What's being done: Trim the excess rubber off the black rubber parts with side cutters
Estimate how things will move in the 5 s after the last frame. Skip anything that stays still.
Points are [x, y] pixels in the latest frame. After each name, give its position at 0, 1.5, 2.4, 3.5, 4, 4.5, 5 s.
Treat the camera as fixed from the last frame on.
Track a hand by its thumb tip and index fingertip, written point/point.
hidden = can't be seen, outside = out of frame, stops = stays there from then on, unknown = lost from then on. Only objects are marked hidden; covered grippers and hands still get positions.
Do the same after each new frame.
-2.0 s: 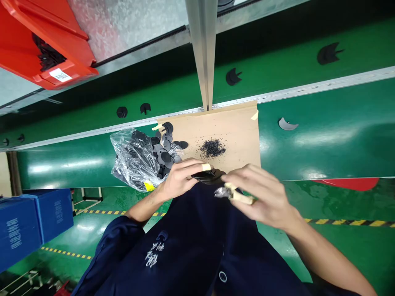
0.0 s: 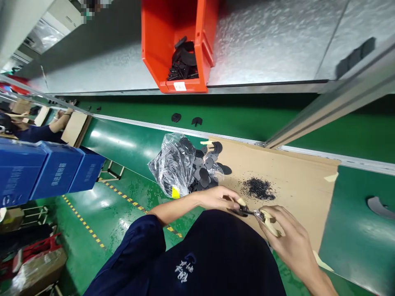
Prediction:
black rubber part: [239, 210] [220, 136] stops
black rubber part: [197, 122] [243, 217] [239, 227] [242, 237] [243, 238] [253, 241] [260, 262]
left hand: [241, 206]/[244, 210] [235, 205]/[237, 208] [240, 243]/[245, 250] [242, 254]/[252, 265] [243, 256]/[250, 266] [278, 291]/[274, 261] outside
right hand: [259, 216]/[256, 211] [235, 213]/[237, 202] [265, 248]/[249, 238] [283, 272]/[270, 272] [278, 278]/[268, 268] [279, 281]/[270, 264] [282, 288]/[282, 292]

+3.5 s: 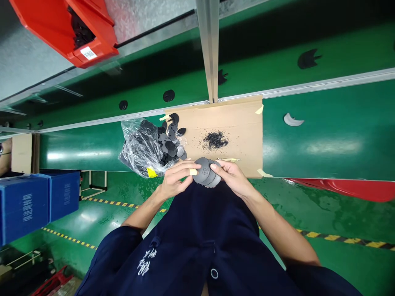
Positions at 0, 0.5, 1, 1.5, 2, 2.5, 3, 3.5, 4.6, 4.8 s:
side cutters with cream handles: [228, 160] [228, 160] [228, 160] [228, 160] [228, 160] [228, 160] [228, 160] [225, 164] [217, 149] [217, 149]
black rubber part: [207, 173] [208, 173] [208, 170] [209, 178] [210, 186] [211, 190] [202, 180] [196, 169] [190, 142] [191, 142]
left hand: [193, 172]/[199, 174] [194, 173]/[198, 176] [207, 174]/[207, 162] [210, 182]/[213, 167] [209, 187]/[218, 173] [215, 194]/[220, 178] [216, 189]/[215, 174] [197, 164]/[197, 161] [200, 151]/[202, 143] [201, 151]/[202, 142]
right hand: [209, 163]/[212, 173] [207, 168]/[210, 172] [210, 171]/[210, 168] [214, 175]/[210, 174] [220, 180]/[210, 178] [218, 184]/[209, 180] [218, 181]/[214, 179] [223, 170]/[227, 157] [213, 154]/[214, 143] [214, 153]/[215, 143]

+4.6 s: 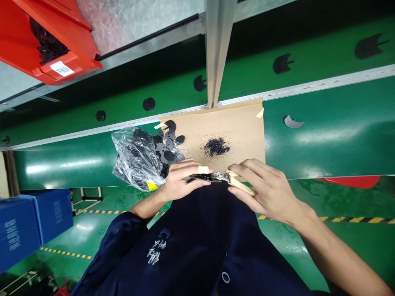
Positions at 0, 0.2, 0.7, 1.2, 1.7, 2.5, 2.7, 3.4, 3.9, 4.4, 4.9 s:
side cutters with cream handles: [231, 178] [231, 178] [233, 179] [237, 172] [235, 173] [235, 180] [234, 179] [233, 175] [241, 162] [247, 197] [223, 204]
black rubber part: [202, 178] [203, 177] [207, 178] [216, 171] [213, 172] [215, 184] [215, 183] [211, 178] [218, 167] [220, 203] [196, 213]
left hand: [213, 183]/[213, 172] [213, 182]/[213, 172] [215, 183]/[216, 173] [218, 174]/[224, 164] [216, 172]/[216, 161] [217, 186]/[215, 175] [218, 186]/[217, 175] [214, 181]/[220, 169] [224, 170]/[217, 169] [212, 194]/[214, 188] [193, 205]/[195, 206]
right hand: [227, 186]/[226, 170] [228, 185]/[226, 169] [233, 182]/[231, 171] [236, 173]/[236, 162] [227, 172]/[224, 163] [235, 176]/[228, 169] [234, 175]/[228, 168] [236, 170]/[230, 167] [230, 168]/[232, 159] [238, 192]/[235, 197] [211, 199]/[209, 204]

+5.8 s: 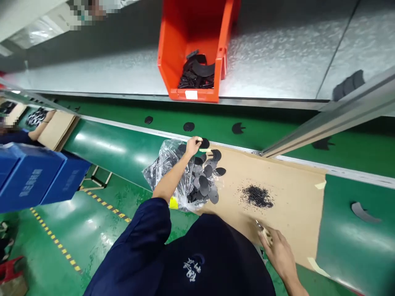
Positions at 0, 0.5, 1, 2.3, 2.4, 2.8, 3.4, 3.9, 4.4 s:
side cutters with cream handles: [264, 233] [265, 234] [268, 231] [272, 229] stops
black rubber part: [203, 144] [208, 132] [208, 131] [195, 136] stops
black rubber part: [238, 128] [238, 128] [238, 128] [245, 225] [250, 232] [252, 241] [252, 237] [250, 231] [245, 219]
black oval rubber disc: [220, 171] [220, 171] [220, 171] [220, 171] [220, 171] [220, 171] [221, 172] [248, 231] [250, 244]
left hand: [200, 142]/[204, 139] [203, 132]/[206, 131] [205, 132]/[208, 129] [235, 224]/[232, 225] [239, 229]/[235, 230] [236, 227]/[236, 230] [219, 174]/[223, 171] [264, 244]/[247, 217] [269, 254]/[249, 233]
right hand: [259, 228]/[259, 224] [261, 229]/[262, 224] [261, 225]/[263, 219] [236, 230]/[239, 231] [238, 232]/[241, 234] [234, 230]/[238, 230] [249, 237]/[247, 235] [267, 256]/[259, 244] [288, 268]/[273, 254]

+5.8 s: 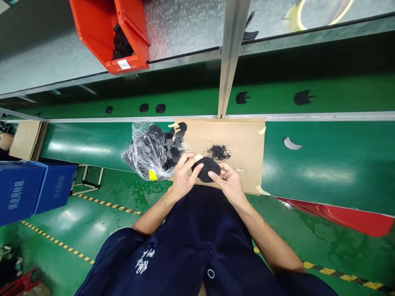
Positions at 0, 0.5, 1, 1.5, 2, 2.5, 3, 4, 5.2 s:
black rubber part: [209, 170] [210, 172] [209, 175] [210, 188] [211, 191] [211, 196] [211, 200] [210, 204] [217, 197]
black oval rubber disc: [201, 169] [204, 171] [201, 175] [201, 187] [203, 190] [204, 194] [204, 200] [202, 203] [209, 195]
left hand: [202, 163]/[204, 154] [204, 167]/[207, 158] [208, 175]/[209, 167] [211, 193]/[218, 175] [211, 194]/[216, 179] [209, 197]/[221, 185] [209, 201]/[218, 187] [208, 205]/[217, 193] [215, 198]/[221, 184]
right hand: [208, 172]/[213, 171] [208, 169]/[213, 174] [210, 174]/[209, 175] [212, 185]/[208, 184] [213, 188]/[208, 186] [216, 192]/[207, 189] [217, 195]/[207, 192] [219, 199]/[206, 196] [213, 198]/[212, 195]

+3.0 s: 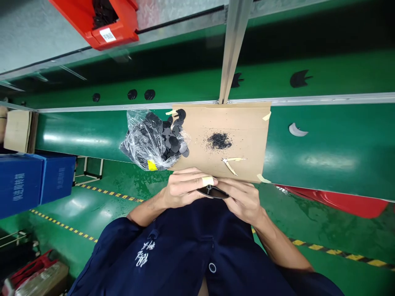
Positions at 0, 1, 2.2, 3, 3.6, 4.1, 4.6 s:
black oval rubber disc: [206, 191] [204, 194] [211, 186] [206, 185] [210, 191] [211, 196] [211, 195]
left hand: [211, 192]/[222, 178] [210, 196]/[220, 184] [217, 189]/[224, 175] [219, 193]/[228, 173] [218, 194]/[231, 182] [219, 195]/[227, 184] [222, 200]/[228, 183]

